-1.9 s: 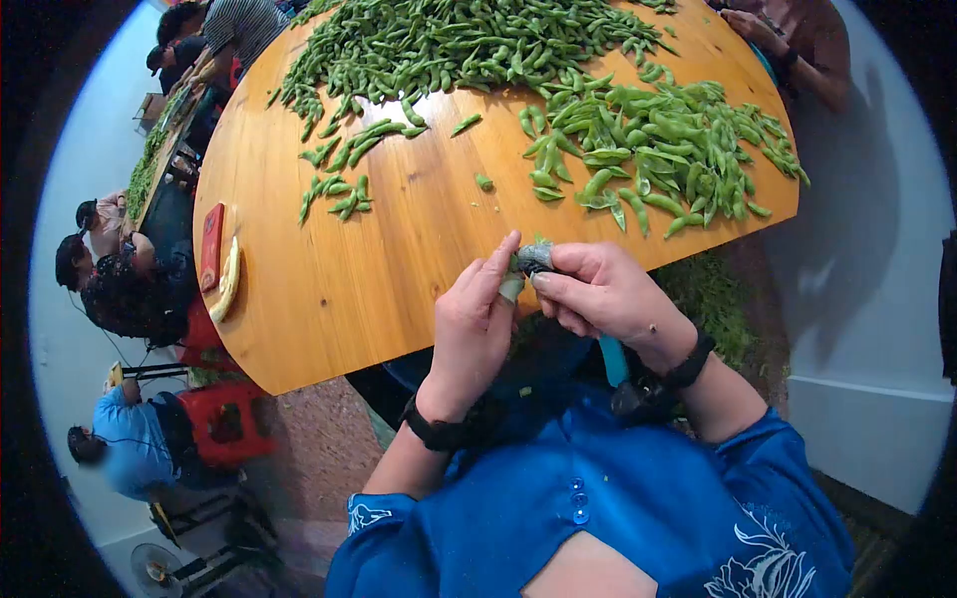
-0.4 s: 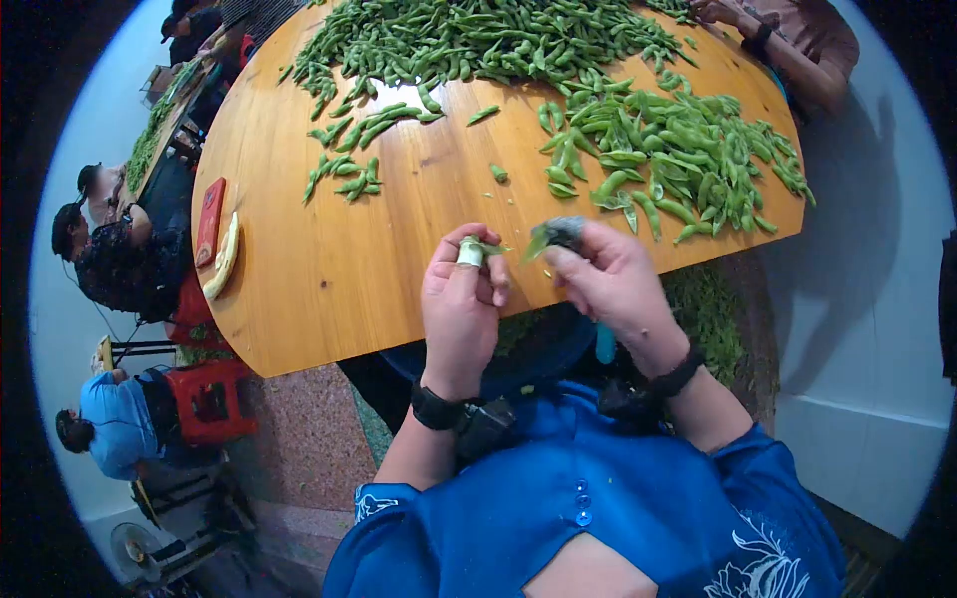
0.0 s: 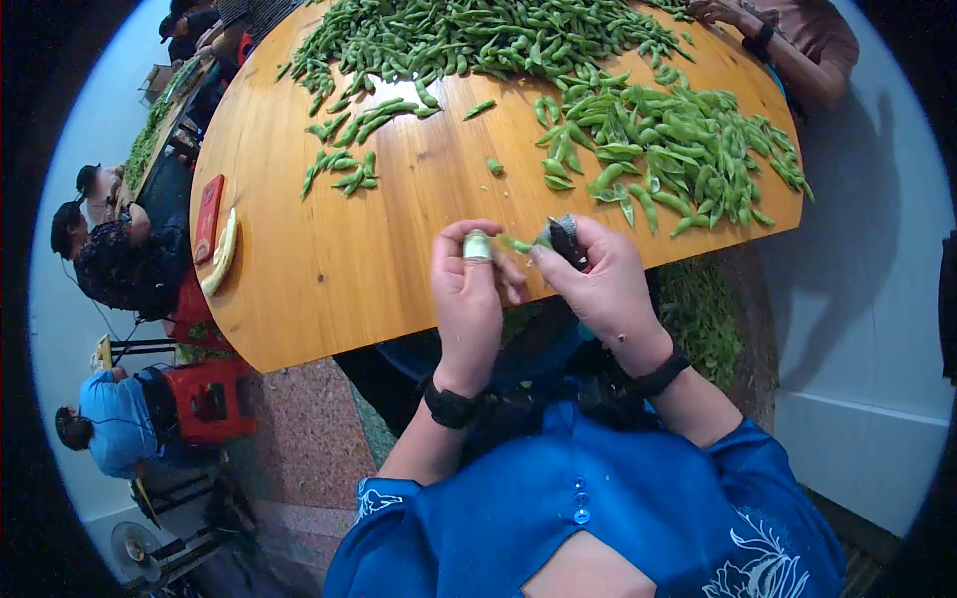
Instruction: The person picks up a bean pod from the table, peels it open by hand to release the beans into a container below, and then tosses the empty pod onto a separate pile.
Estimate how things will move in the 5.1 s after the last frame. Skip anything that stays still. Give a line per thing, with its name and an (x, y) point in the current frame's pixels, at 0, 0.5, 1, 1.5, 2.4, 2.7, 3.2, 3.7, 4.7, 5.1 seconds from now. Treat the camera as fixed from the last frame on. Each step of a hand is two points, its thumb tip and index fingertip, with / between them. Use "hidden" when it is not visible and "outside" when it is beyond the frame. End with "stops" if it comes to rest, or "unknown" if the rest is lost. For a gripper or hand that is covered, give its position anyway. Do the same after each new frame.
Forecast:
teal-handled peeling knife: (568, 247) (594, 332) (657, 214) (666, 291) (663, 293) (673, 295) (666, 296) (648, 331) (607, 412) (611, 410)
green bean pod: (519, 244) (529, 266) (554, 238) stops
green bean pod: (398, 108) (398, 108) (398, 108) (398, 108) (398, 108) (398, 108) (402, 107) (475, 165) (527, 321) (523, 328)
left hand: (483, 238)/(496, 223) (511, 272)/(523, 269) (489, 359)/(497, 348) (518, 387)/(516, 376) (506, 398)/(505, 382) (515, 436)/(518, 421) (383, 116)/(394, 108) (470, 186)/(476, 165) (522, 343)/(527, 300) (528, 354)/(523, 303)
right hand: (536, 254)/(547, 262) (529, 274)/(539, 274) (637, 216)/(635, 211) (638, 214)/(632, 205) (645, 210)/(637, 214) (646, 205)/(636, 205) (651, 206)/(637, 193) (609, 234)/(584, 210) (550, 340)/(534, 343) (545, 348)/(534, 351)

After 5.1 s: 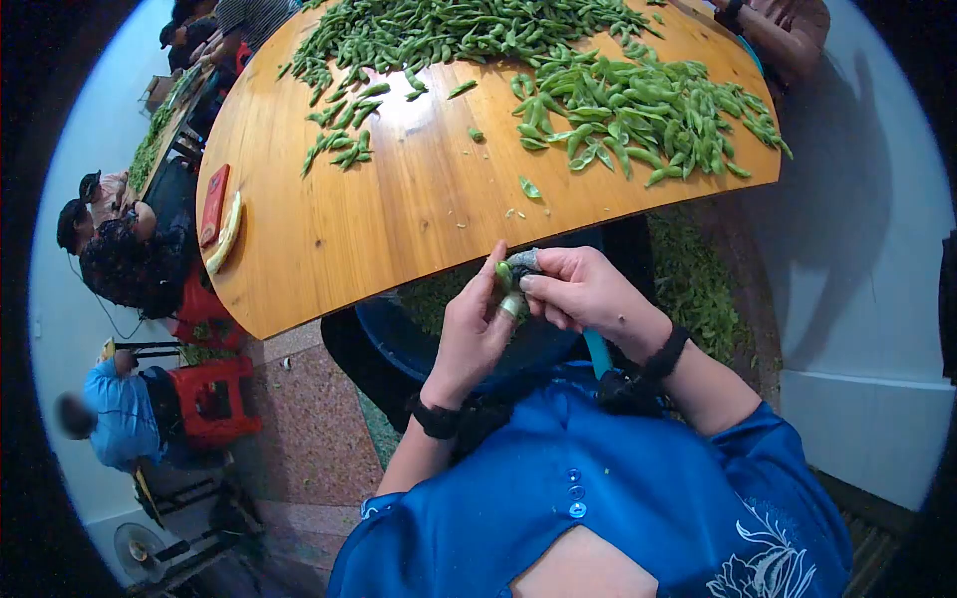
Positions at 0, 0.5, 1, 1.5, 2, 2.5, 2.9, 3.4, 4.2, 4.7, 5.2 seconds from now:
teal-handled peeling knife: (595, 347) (589, 352) (532, 288) (532, 289) (535, 283) (557, 301) (573, 315) (597, 335) (583, 352) (581, 351) (537, 295)
green bean pod: (504, 272) (502, 275) (498, 289) (501, 292) (505, 284) hidden hidden hidden hidden hidden hidden
green bean pod: hidden hidden hidden hidden hidden (333, 138) (372, 169) (509, 244) (510, 269) (504, 274) (506, 294)
left hand: (510, 298)/(503, 247) (507, 298)/(504, 250) (497, 290)/(518, 287) (497, 304)/(499, 289) (470, 309)/(473, 285) (344, 154)/(339, 153) (362, 177)/(366, 159) (502, 270)/(502, 228) (507, 287)/(510, 257) (493, 280)/(508, 262) (501, 291)/(519, 288)
right hand: (524, 284)/(514, 290) (524, 289)/(511, 294) (524, 297)/(508, 286) (522, 293)/(509, 285) (530, 290)/(515, 274) (656, 269)/(656, 255) (594, 271)/(581, 245) (530, 265)/(514, 272) (526, 280)/(511, 282) (525, 281)/(512, 284) (526, 297)/(512, 291)

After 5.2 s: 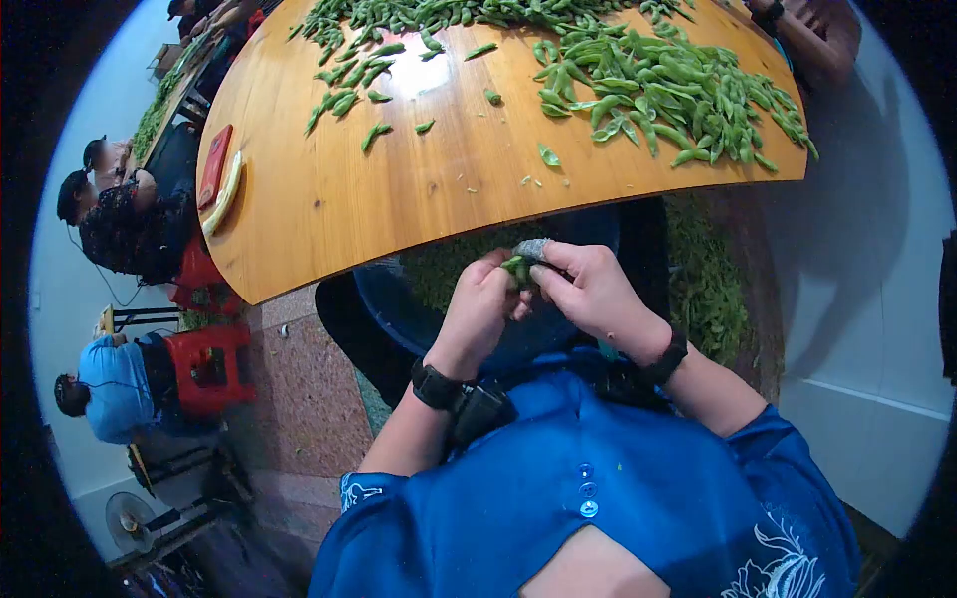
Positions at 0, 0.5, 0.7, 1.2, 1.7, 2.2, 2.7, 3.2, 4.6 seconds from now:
teal-handled peeling knife: (550, 271) (597, 342) (671, 337) (691, 338) (612, 326) (603, 332) (611, 327) (606, 341) (622, 315)
green bean pod: (516, 268) (520, 251) (618, 234) hidden hidden hidden hidden hidden hidden
green bean pod: (374, 135) (374, 135) (374, 135) (381, 133) (520, 230) (531, 249) (522, 248) (517, 262) hidden
green bean pod: (378, 97) (378, 97) (378, 97) (378, 97) (378, 97) (378, 97) (378, 97) (378, 97) (526, 221)
left hand: (510, 264)/(530, 262) (503, 282)/(516, 267) (478, 288)/(481, 270) (372, 138)/(370, 125) (508, 255)/(518, 210) (515, 268)/(529, 220) (512, 246)/(527, 222) (516, 269)/(532, 249) (528, 239)/(528, 207)
right hand: (538, 272)/(523, 265) (543, 269)/(529, 253) (636, 251)/(626, 230) (653, 256)/(643, 231) (543, 249)/(531, 263) (545, 258)/(531, 259) (547, 255)/(533, 255) (540, 269)/(523, 252) (557, 237)/(547, 251)

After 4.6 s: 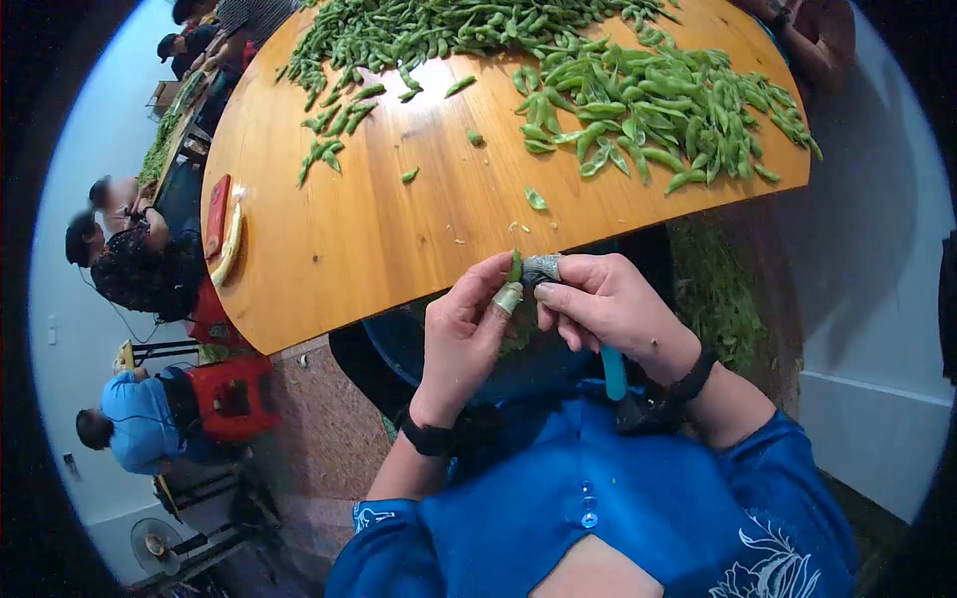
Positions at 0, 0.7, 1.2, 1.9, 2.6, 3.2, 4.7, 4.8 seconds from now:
teal-handled peeling knife: (612, 365) (616, 388) (592, 396) (554, 320) hidden hidden (602, 389) (546, 314)
green bean pod: (516, 268) (540, 293) (523, 292) (525, 304) (611, 290) hidden hidden hidden
green bean pod: hidden hidden hidden hidden (325, 161) (337, 157) (512, 307) (515, 315)
left hand: (515, 292)/(514, 259) (530, 316)/(534, 282) (520, 308)/(517, 289) (521, 319)/(523, 305) (475, 348)/(479, 327) (336, 163)/(325, 162) (499, 306)/(514, 295) (498, 308)/(508, 300)
right hand: (542, 291)/(533, 305) (556, 315)/(538, 317) (539, 315)/(526, 321) (545, 326)/(534, 318) (634, 298)/(627, 285) (679, 289)/(673, 282) (532, 316)/(524, 322) (532, 318)/(523, 315)

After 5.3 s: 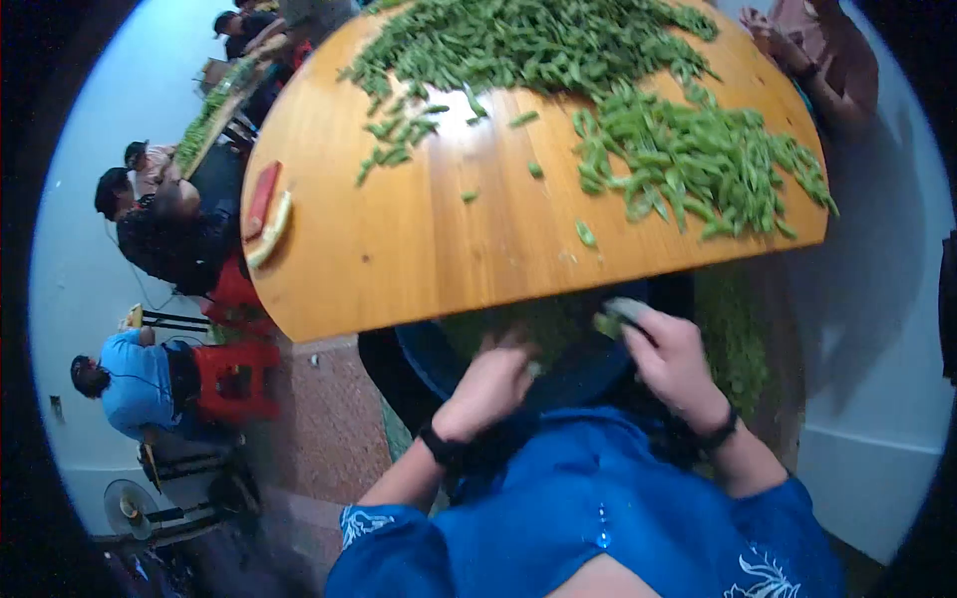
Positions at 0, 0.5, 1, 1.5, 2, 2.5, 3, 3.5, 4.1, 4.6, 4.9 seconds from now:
teal-handled peeling knife: (636, 327) (719, 326) (724, 340) (728, 352) (739, 356) (748, 408) (662, 413) (625, 431) (613, 407) stops
bunch of green bean pods: hidden (405, 56) (442, 58) (459, 176) (440, 182) stops
green bean pod: hidden hidden hidden hidden (569, 115) (585, 124) (581, 317) (556, 351) (544, 334) (533, 331) (530, 331)
left hand: (524, 364)/(534, 344) (414, 67)/(403, 54) (469, 61)/(459, 44) (467, 168)/(454, 133) (565, 114)/(552, 113) (586, 137)/(572, 132) (578, 334)/(583, 296) (551, 361)/(562, 333) (524, 334)/(546, 315) (526, 337)/(540, 313) (520, 336)/(538, 315)
right hand: (629, 332)/(618, 311) (716, 331)/(717, 330) (717, 327)/(717, 312) (724, 353)/(725, 356) (735, 356)/(731, 358) (735, 336)/(728, 320) (607, 336)/(594, 349) (574, 362)/(564, 372) (557, 339)/(547, 343) (549, 341)/(539, 339) (548, 337)/(537, 333)

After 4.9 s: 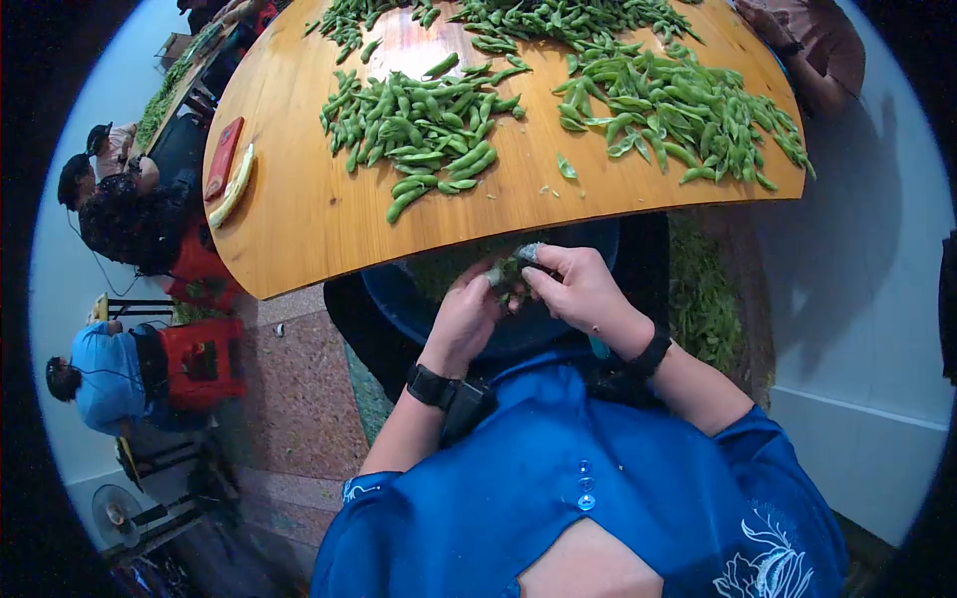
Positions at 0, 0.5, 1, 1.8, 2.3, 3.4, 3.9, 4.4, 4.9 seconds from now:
teal-handled peeling knife: (597, 344) (702, 264) (708, 280) (647, 352) (615, 351) (606, 347) (681, 268) (636, 325) (629, 355)
green bean pod: (510, 271) (685, 257) hidden hidden hidden hidden hidden hidden hidden
green bean pod: hidden hidden (564, 60) (566, 249) (543, 260) (523, 272) hidden hidden hidden
green bean pod: (468, 157) (468, 157) (468, 157) (468, 157) (468, 157) (468, 157) (475, 153) (550, 207) (550, 257)
left hand: (499, 277)/(517, 256) (562, 144)/(567, 133) (562, 65)/(555, 66) (557, 274)/(564, 229) (527, 273)/(544, 242) (523, 293)/(539, 283) (466, 162)/(467, 146) (530, 230)/(545, 194) (553, 275)/(557, 243)
right hand: (531, 275)/(519, 272) (698, 269)/(695, 257) (701, 279)/(699, 266) (587, 268)/(576, 280) (563, 269)/(548, 273) (544, 278)/(528, 270) (677, 274)/(674, 260) (585, 236)/(567, 240) (575, 275)/(559, 281)

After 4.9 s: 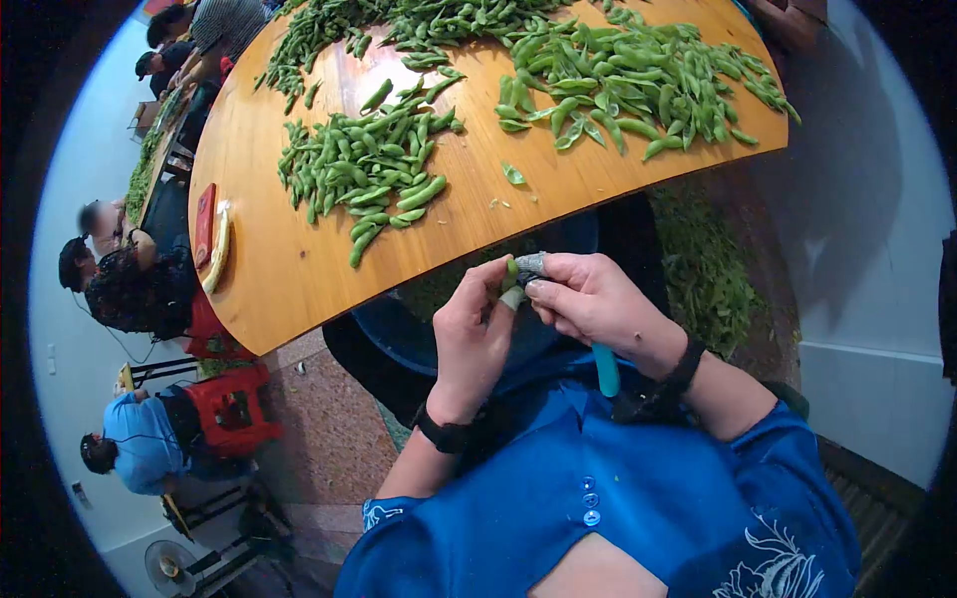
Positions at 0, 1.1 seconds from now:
teal-handled peeling knife: (604, 365) (581, 337)
left hand: (514, 291)/(510, 259) (477, 274)/(495, 259)
right hand: (532, 290)/(518, 299) (515, 276)/(515, 289)

